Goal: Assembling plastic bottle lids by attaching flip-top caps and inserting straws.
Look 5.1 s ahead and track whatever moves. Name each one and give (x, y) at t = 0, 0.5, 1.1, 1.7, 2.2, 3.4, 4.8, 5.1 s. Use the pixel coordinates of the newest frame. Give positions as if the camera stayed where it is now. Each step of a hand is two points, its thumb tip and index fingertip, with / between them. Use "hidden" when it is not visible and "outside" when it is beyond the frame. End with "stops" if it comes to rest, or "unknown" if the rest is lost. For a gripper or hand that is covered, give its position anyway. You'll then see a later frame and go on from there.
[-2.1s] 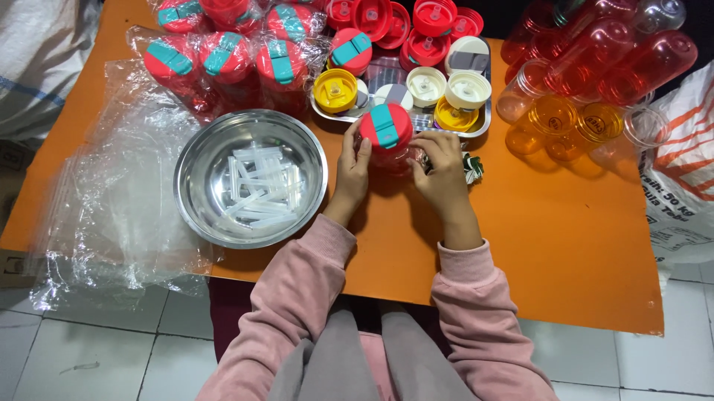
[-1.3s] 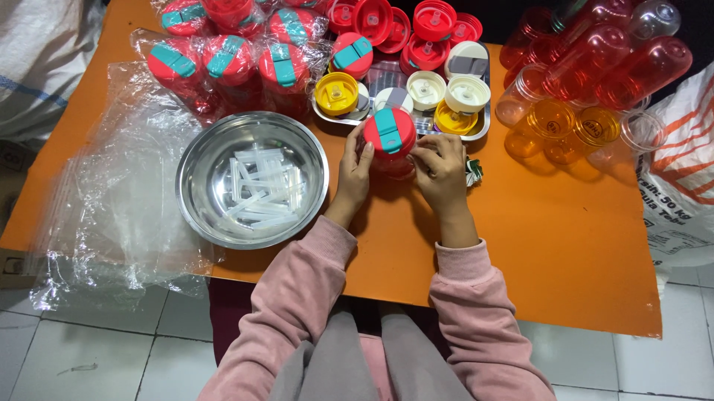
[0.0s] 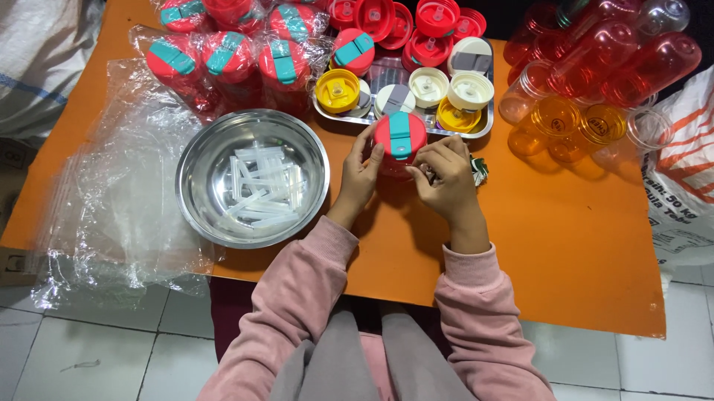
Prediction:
red bottle with teal flip-top lid in clear bag: (399, 141) (404, 145) (404, 149) (407, 158) (409, 156) (409, 164) stops
left hand: (384, 145)/(380, 121) (390, 149)/(385, 124) (392, 156)/(384, 125) (389, 150)/(389, 130) (393, 152)/(391, 129) (385, 157)/(389, 146) (397, 157)/(400, 137) (406, 167)/(401, 152)
right hand: (406, 166)/(414, 166) (402, 163)/(408, 164) (394, 164)/(401, 160) (435, 137)/(447, 130) (438, 147)/(427, 161) (456, 143)/(447, 141) (448, 140)/(437, 135) (437, 143)/(432, 141)

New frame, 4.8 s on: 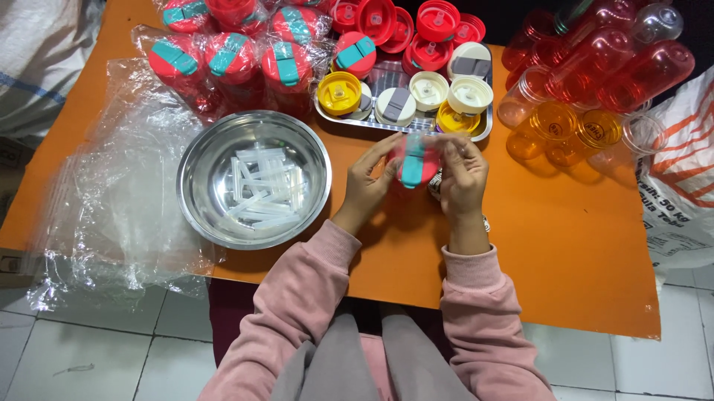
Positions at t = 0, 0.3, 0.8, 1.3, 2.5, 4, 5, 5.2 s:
red bottle with teal flip-top lid in clear bag: (414, 166) (414, 165) (409, 167) (409, 166) (405, 169) (434, 182) (368, 178) (366, 181)
left hand: (400, 159)/(402, 139) (409, 169)/(404, 154) (384, 153)/(386, 149) (386, 152)/(387, 152) (380, 147)/(383, 162) (420, 201)/(431, 156) (334, 156)/(339, 143) (334, 172)/(334, 154)
right hand: (450, 143)/(439, 138) (439, 145)/(434, 144) (459, 143)/(468, 132) (434, 147)/(428, 145) (450, 135)/(436, 164) (440, 147)/(434, 168) (426, 155)/(403, 148) (397, 180)/(364, 175)

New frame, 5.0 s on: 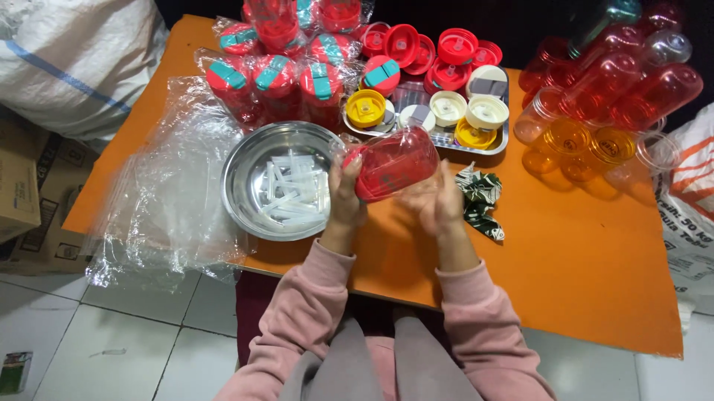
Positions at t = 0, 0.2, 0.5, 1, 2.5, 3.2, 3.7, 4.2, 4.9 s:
red bottle with teal flip-top lid in clear bag: (390, 164) (391, 169) (387, 169) (368, 93) (321, 8) (350, 27) stops
translucent red bottle without lid: (601, 87) (601, 87) (601, 87) (601, 87) (601, 87) (601, 87) (601, 87) (604, 98) (633, 117)
left hand: (360, 156)/(364, 146) (359, 171)/(359, 156) (366, 170)/(362, 153) (350, 106)/(347, 107) (315, 46)/(307, 35) (468, 130)/(465, 130) (539, 149)/(547, 142) (615, 105)/(594, 79) (624, 141)/(647, 104)
right hand: (444, 160)/(423, 155) (416, 182)/(386, 178) (414, 181)/(396, 173) (378, 134)/(377, 117) (340, 51)/(368, 28) (499, 134)/(499, 123) (586, 153)/(586, 143) (614, 124)/(657, 107) (658, 156)/outside

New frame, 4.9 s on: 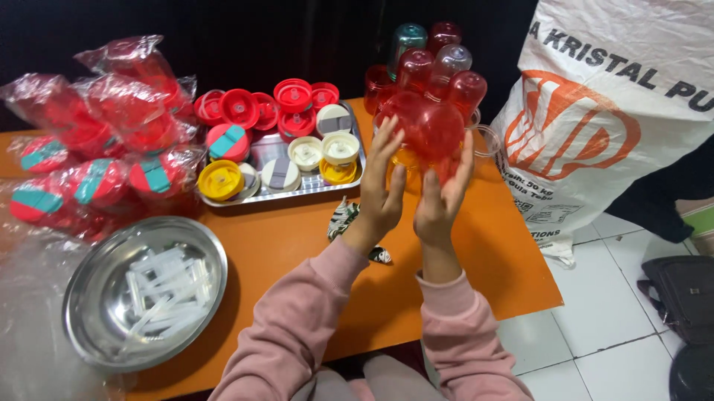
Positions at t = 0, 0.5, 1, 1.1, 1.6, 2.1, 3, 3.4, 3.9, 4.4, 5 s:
translucent red bottle without lid: (424, 129) (340, 232) (313, 231) (314, 232) (320, 237) (307, 248) (305, 236) (304, 235) (308, 240) (303, 239) (311, 234)
green and white patterned cloth: (350, 226) (350, 226) (347, 228) (355, 226) (350, 246) (293, 222) (297, 246) (301, 238) (313, 234) (290, 232) (284, 239)
left hand: (400, 165)/(404, 130) (297, 235)/(315, 214) (275, 227)/(300, 219) (277, 229)/(301, 221) (289, 232)/(315, 225) (281, 230)/(309, 218) (274, 232)/(316, 222) (279, 235)/(313, 225) (263, 232)/(303, 217) (269, 228)/(310, 218) (278, 236)/(305, 217)
right hand: (432, 168)/(472, 132) (319, 278)/(351, 239) (338, 245)/(354, 207) (343, 249)/(348, 224) (351, 252)/(357, 233) (297, 251)/(293, 220) (299, 276)/(288, 249) (305, 269)/(297, 242) (304, 257)/(310, 260) (301, 269)/(301, 240) (281, 274)/(281, 249)

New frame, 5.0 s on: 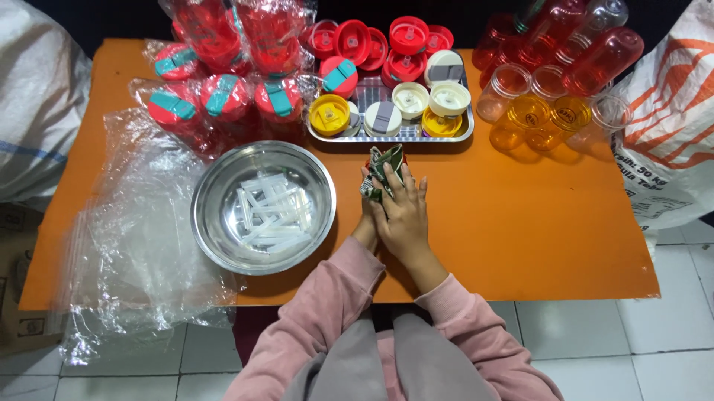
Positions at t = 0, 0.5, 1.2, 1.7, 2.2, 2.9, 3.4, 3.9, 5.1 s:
translucent red bottle without lid: (385, 178) (393, 175) (389, 177) (382, 178) (373, 180) (373, 185) (373, 181) (377, 169) (373, 169)
green and white patterned cloth: (383, 170) (382, 177) (377, 183) (382, 180) (376, 182) (394, 174) (386, 168) (392, 158) (394, 157)
left hand: (364, 171)/(392, 158) (361, 165)/(395, 159) (349, 167)/(378, 157) (352, 165)/(386, 161) (347, 167)/(379, 160) (348, 164)/(381, 161) (353, 158)/(381, 162) (373, 152)/(379, 156) (351, 147)/(383, 142)
right hand: (371, 204)/(375, 181) (378, 203)/(374, 190) (376, 206)/(374, 198) (378, 204)/(375, 190) (371, 207)/(369, 192) (392, 194)/(391, 176) (383, 195)/(382, 166) (388, 171)/(390, 143) (388, 174)/(389, 158)

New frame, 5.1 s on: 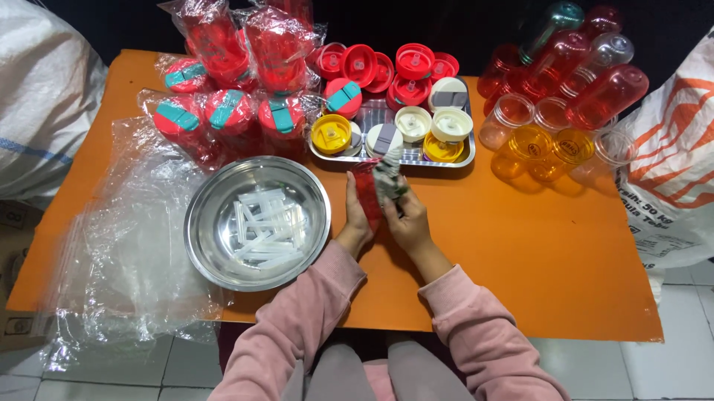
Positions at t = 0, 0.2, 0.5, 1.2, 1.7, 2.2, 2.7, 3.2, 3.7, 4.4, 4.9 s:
green and white patterned cloth: (389, 182) (390, 178) (383, 180) (379, 186) (375, 187) (368, 188) (368, 192) (374, 186) (378, 194) (380, 188) (374, 193)
right hand: (383, 198)/(385, 182) (386, 200)/(384, 199) (378, 200)/(377, 185) (376, 205)/(373, 197) (374, 205)/(373, 196) (371, 209)/(369, 205) (375, 216)/(371, 209) (374, 209)/(372, 203) (377, 210)/(379, 197) (379, 205)/(379, 194) (374, 213)/(376, 198)

